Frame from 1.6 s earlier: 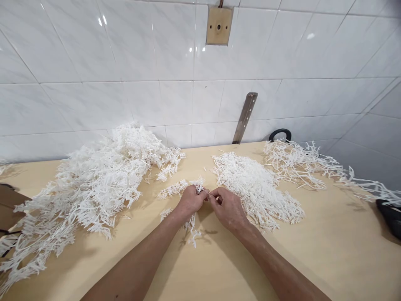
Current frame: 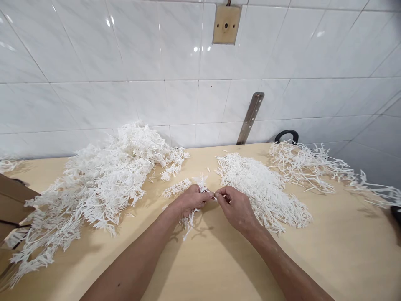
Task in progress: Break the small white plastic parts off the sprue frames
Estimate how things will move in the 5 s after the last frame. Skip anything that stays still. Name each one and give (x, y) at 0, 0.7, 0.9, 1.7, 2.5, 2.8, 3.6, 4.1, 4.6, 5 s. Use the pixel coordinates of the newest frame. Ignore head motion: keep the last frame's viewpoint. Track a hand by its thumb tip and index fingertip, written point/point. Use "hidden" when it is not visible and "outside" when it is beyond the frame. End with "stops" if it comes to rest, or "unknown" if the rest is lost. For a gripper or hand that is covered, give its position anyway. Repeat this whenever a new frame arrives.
white plastic sprue frame: (197, 207) (198, 207) (198, 206) (199, 208) (199, 211) (198, 209) (198, 207) (198, 207) (200, 210) (201, 215)
left hand: (218, 197)/(202, 198) (218, 206)/(207, 203) (222, 199)/(210, 201) (217, 200)/(205, 202) (210, 199)/(205, 200) (212, 198)/(206, 201) (214, 194)/(202, 197) (214, 196)/(202, 197) (218, 200)/(207, 201) (221, 210)/(213, 212)
right hand: (219, 195)/(217, 198) (222, 195)/(220, 200) (235, 187)/(234, 188) (218, 198)/(219, 206) (217, 200)/(217, 205) (233, 188)/(233, 192) (216, 196)/(214, 198) (217, 196)/(216, 199) (236, 187)/(235, 190) (240, 180)/(239, 179)

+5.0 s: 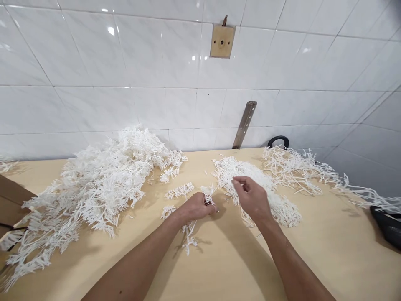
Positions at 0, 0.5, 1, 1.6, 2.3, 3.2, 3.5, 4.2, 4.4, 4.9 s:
white plastic sprue frame: (199, 215) (198, 215) (199, 215) (201, 214) (206, 201) (203, 203) stops
right hand: (235, 182)/(235, 181) (215, 196)/(212, 193) (216, 205)/(210, 195) (215, 197)/(215, 201) (221, 186)/(222, 193) (218, 189)/(218, 190) (219, 187)/(218, 190) (217, 193)/(219, 196) stops

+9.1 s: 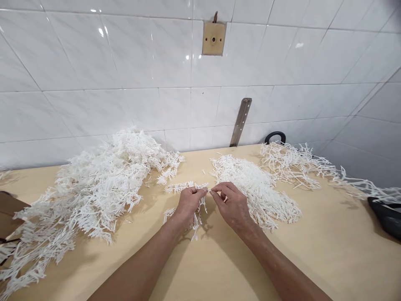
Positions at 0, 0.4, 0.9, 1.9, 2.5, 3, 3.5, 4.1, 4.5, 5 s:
right hand: (215, 191)/(214, 193) (215, 192)/(212, 192) (217, 194)/(216, 198) (242, 181)/(239, 179) (215, 192)/(213, 193) (214, 192)/(214, 193) (217, 194)/(214, 197) (214, 196)/(213, 203) (214, 194)/(213, 200) (236, 182)/(238, 185)

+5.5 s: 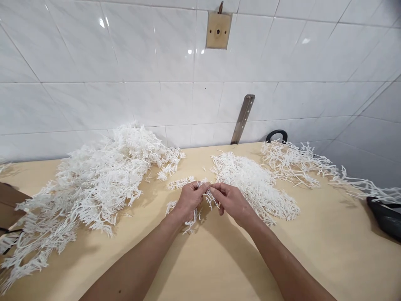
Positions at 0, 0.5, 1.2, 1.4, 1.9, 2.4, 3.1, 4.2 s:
left hand: (212, 183)/(203, 193) (214, 184)/(205, 194) (214, 187)/(203, 194) (214, 188)/(204, 196) (213, 188)/(207, 196) (210, 190)/(206, 197) stops
right hand: (211, 188)/(209, 192) (211, 189)/(213, 194) (212, 187)/(213, 193) (213, 188)/(214, 195) (215, 190)/(214, 192) (216, 192)/(213, 193) (217, 193)/(212, 195) (216, 195)/(216, 200)

